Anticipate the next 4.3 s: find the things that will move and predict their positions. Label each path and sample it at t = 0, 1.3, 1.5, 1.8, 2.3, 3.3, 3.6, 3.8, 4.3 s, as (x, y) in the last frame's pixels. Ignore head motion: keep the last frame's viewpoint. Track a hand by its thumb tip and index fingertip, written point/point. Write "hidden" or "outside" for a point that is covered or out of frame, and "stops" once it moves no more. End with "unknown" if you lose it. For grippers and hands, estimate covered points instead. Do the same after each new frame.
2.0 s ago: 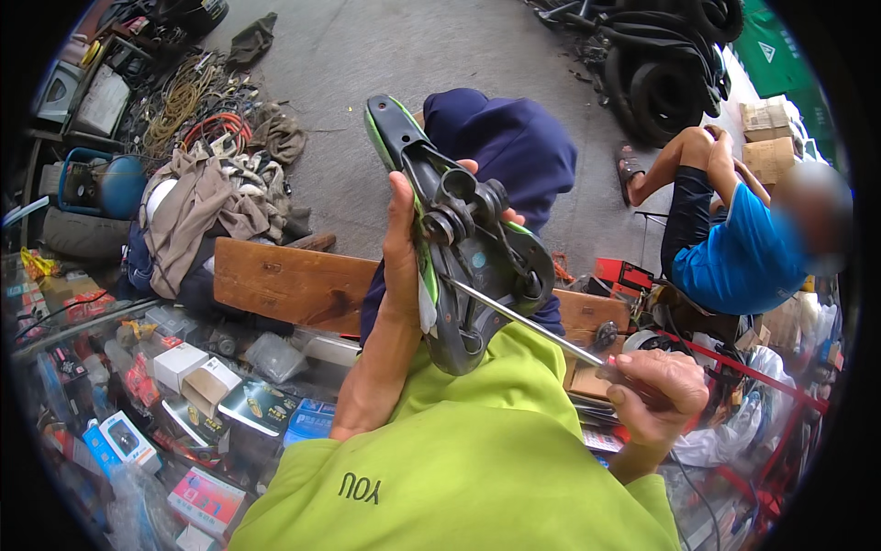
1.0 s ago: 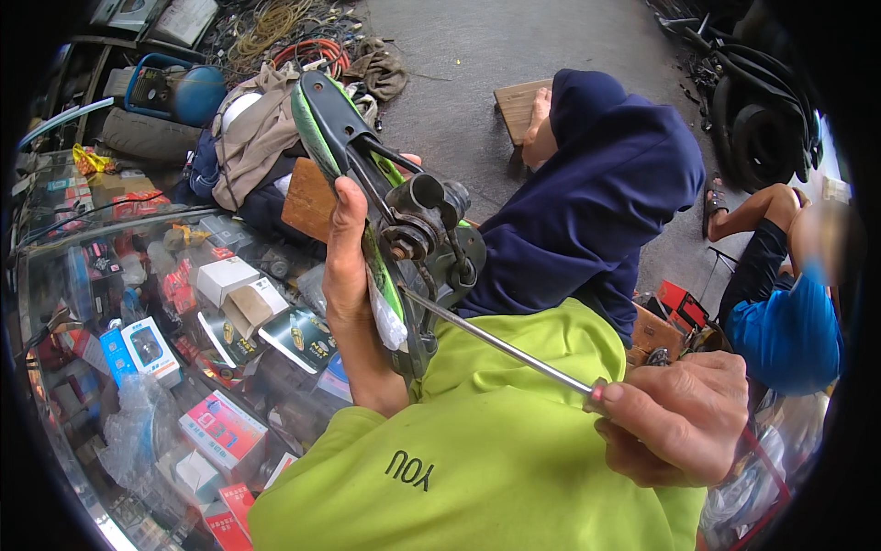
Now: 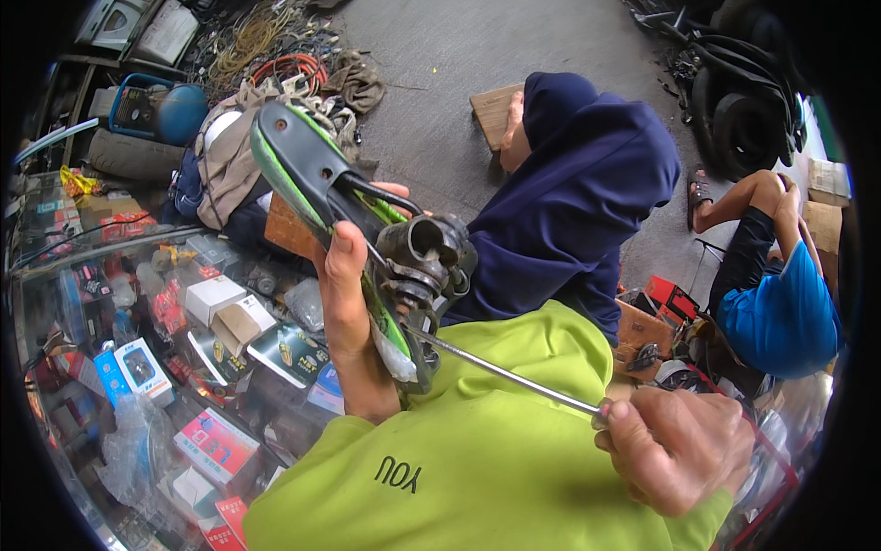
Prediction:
black and green bicycle saddle: (379, 248) (386, 260) (392, 252) (401, 251) (404, 249) (387, 249) (406, 257) (418, 257) (394, 243)
long red-handled screwdriver: (557, 397) (531, 221) (531, 215) (528, 213) (525, 215) (504, 197) (519, 197) (527, 195) (527, 196)
left hand: (331, 220)/(387, 188) (304, 202)/(368, 186) (314, 204)/(384, 181) (337, 216)/(410, 183) (342, 217)/(409, 176) (314, 212)/(413, 213) (335, 193)/(425, 213) (350, 190)/(441, 216) (343, 176)/(427, 200)
right hand: (601, 425)/(615, 402) (553, 264)/(553, 249) (552, 252)/(553, 240) (552, 250)/(552, 242) (549, 252)/(548, 245) (516, 240)/(539, 227) (529, 241)/(552, 230) (537, 242)/(558, 231) (536, 242)/(555, 231)

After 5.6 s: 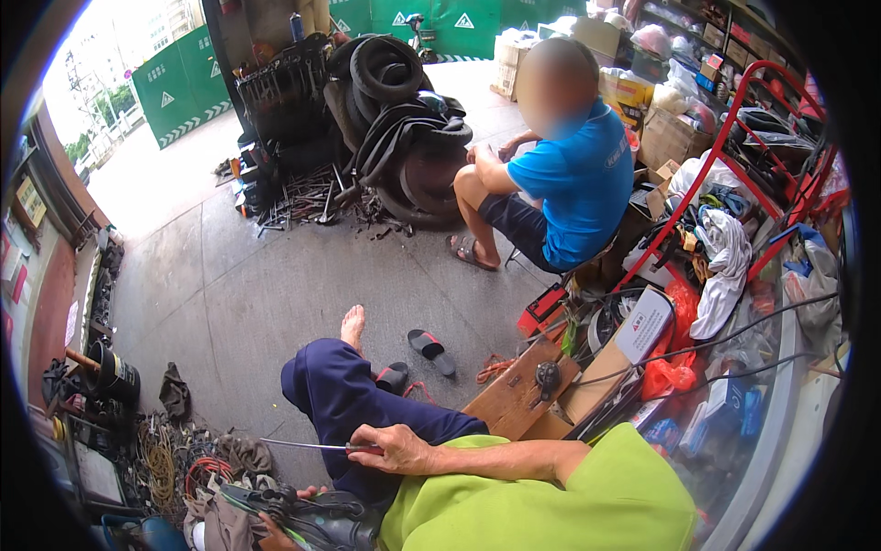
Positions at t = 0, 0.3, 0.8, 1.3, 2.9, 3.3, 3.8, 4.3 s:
black and green bicycle saddle: (306, 518) (308, 517) (308, 518) (308, 518) (311, 434) (324, 431) (323, 451) (291, 468)
long red-handled screwdriver: (324, 446) (324, 448) (325, 447) (325, 447) (421, 323) (436, 370) (408, 369) (474, 327)
left hand: (306, 510)/(290, 512) (293, 516)/(290, 495) (275, 509)/(290, 486) (276, 509)/(297, 485) (256, 420)/(288, 390) (265, 433)/(286, 391) (269, 443)/(280, 420) (244, 431)/(243, 436)
right hand: (353, 459)/(357, 443) (353, 460)/(358, 445) (354, 460)/(357, 445) (354, 461)/(359, 445) (461, 349)/(464, 341) (476, 388)/(480, 363) (444, 376)/(441, 373) (447, 355)/(443, 345)

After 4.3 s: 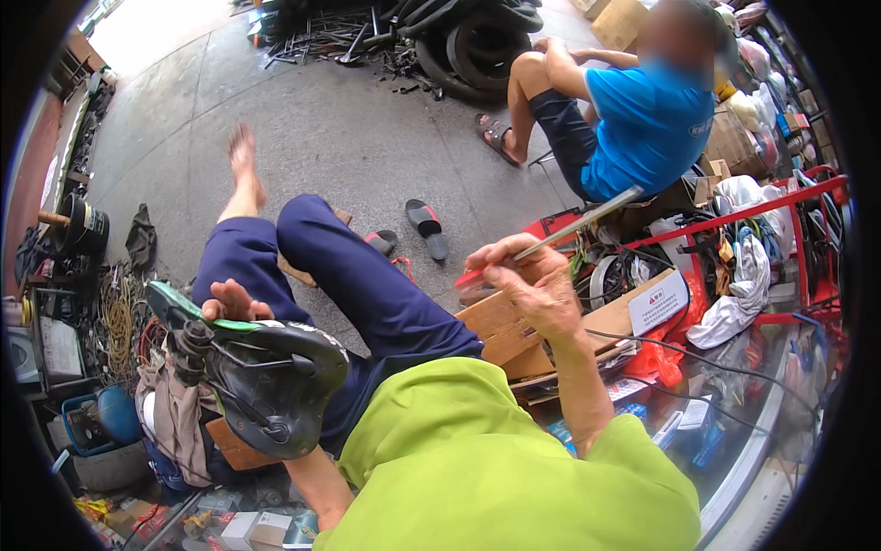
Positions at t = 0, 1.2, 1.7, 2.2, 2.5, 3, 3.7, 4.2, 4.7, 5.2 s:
black and green bicycle saddle: (255, 369) (311, 272) (268, 219) (302, 236) (291, 256) (184, 283) (319, 305) (321, 335) stops
long red-handled screwdriver: (540, 245) (402, 199) (391, 110) (427, 75) (429, 121) (608, 113) (422, 223) (517, 81) (425, 233) (388, 275)
left hand: (200, 314)/(199, 324) (263, 231)/(331, 207) (208, 194)/(268, 172) (267, 203)/(325, 198) (245, 226)/(293, 213) (144, 261)/(160, 248) (280, 269)/(329, 268) (279, 305)/(323, 295) (288, 297)/(331, 285) (276, 301)/(329, 285)
right hand: (492, 266)/(493, 253) (360, 230)/(357, 221) (350, 148)/(348, 137) (384, 103)/(382, 94) (387, 152)/(385, 146) (554, 112)/(550, 102) (385, 246)/(383, 241) (437, 103)/(435, 93) (390, 264)/(386, 257) (364, 307)/(363, 305)

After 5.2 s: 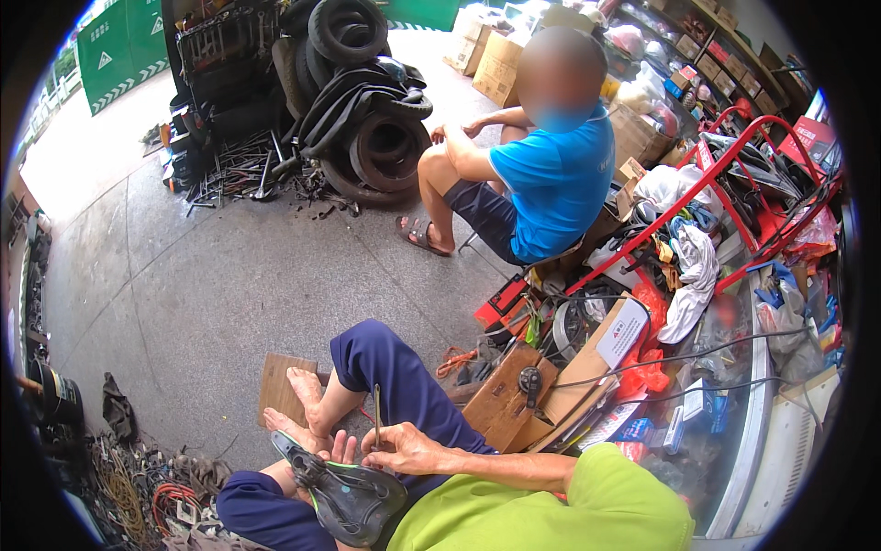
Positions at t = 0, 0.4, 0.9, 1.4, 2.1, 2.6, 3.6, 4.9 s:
black and green bicycle saddle: (344, 492) (343, 492) (344, 490) (343, 496) outside outside outside (360, 480)
long red-handled screwdriver: (377, 424) (377, 423) (376, 421) (376, 426) (363, 528) (384, 515) (384, 493) hidden
left hand: (286, 474)/(328, 447) (287, 474)/(326, 454) (287, 472)/(328, 451) (290, 480)/(327, 456) outside outside outside (259, 472)/(310, 443)
right hand: (369, 458)/(367, 456) (369, 459)/(370, 457) (370, 457)/(369, 453) (375, 459)/(372, 456) outside/(393, 545) (409, 549)/(409, 541) (402, 530)/(407, 525) (459, 451)/(439, 479)

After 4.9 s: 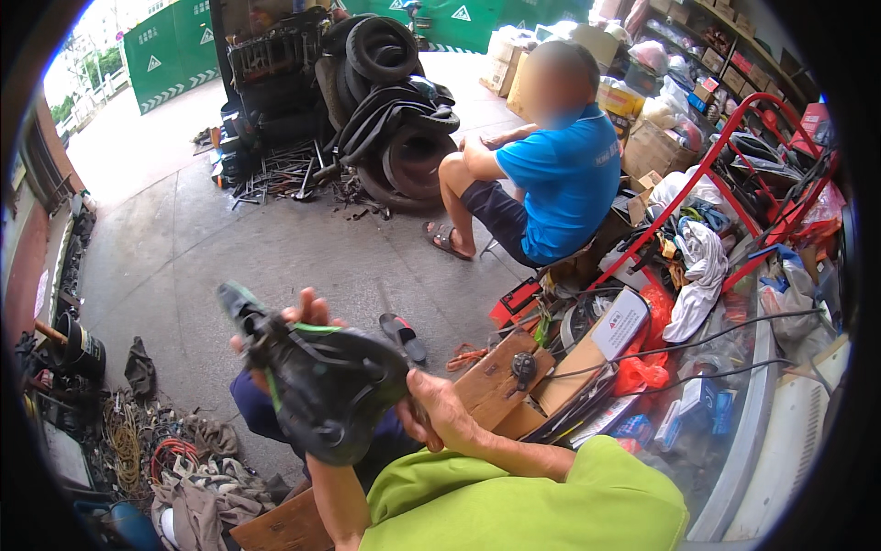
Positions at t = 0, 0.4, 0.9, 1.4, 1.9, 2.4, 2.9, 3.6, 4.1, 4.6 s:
black and green bicycle saddle: (319, 375) (392, 364) (386, 366) (371, 374) (350, 379) (347, 400) (340, 416) (345, 417) (364, 376) (355, 442)
long red-handled screwdriver: hidden (462, 339) (464, 338) (445, 334) (426, 330) hidden hidden (394, 381) (416, 345) (458, 340)
left hand: (242, 350)/(286, 322) (320, 338)/(363, 320) (322, 347)/(363, 326) (309, 361)/(350, 323) (293, 374)/(336, 325) (291, 391)/(337, 344) (289, 412)/(343, 366) (287, 412)/(339, 366) (310, 353)/(365, 326) (309, 397)/(380, 373)
right hand: (410, 370)/(394, 404) (457, 351)/(448, 384) (453, 356)/(453, 385) (450, 363)/(447, 385) (442, 362)/(444, 389) (437, 401)/(441, 419) (419, 431)/(416, 432) (413, 428)/(405, 430) (425, 397)/(433, 410) (494, 379)/(469, 331)

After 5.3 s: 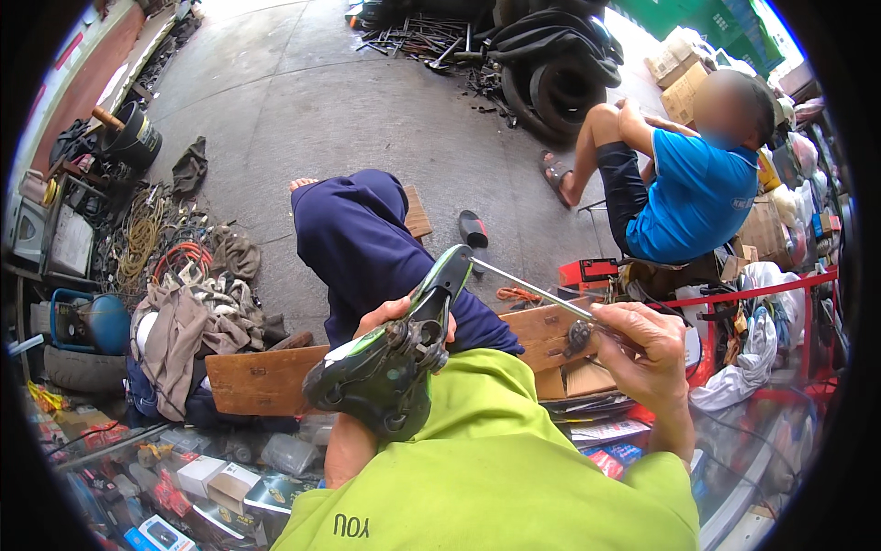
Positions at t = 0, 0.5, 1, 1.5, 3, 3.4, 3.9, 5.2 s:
long red-handled screwdriver: (562, 302) (559, 301) (567, 303) (569, 261) (586, 291) (568, 281) (537, 275) (557, 256)
left hand: (396, 290)/(447, 315) (403, 295)/(452, 292) (438, 311)/(455, 282) (407, 299)/(456, 327) (414, 305)/(460, 307) (413, 311)/(463, 303) (417, 317)/(465, 307) (415, 320)/(467, 318)
right hand: (603, 335)/(598, 309) (595, 330)/(591, 306) (597, 320)/(592, 302) (600, 266)/(627, 216) (606, 299)/(646, 258) (575, 286)/(590, 256) (623, 252)/(596, 276) (638, 180)/(586, 203)

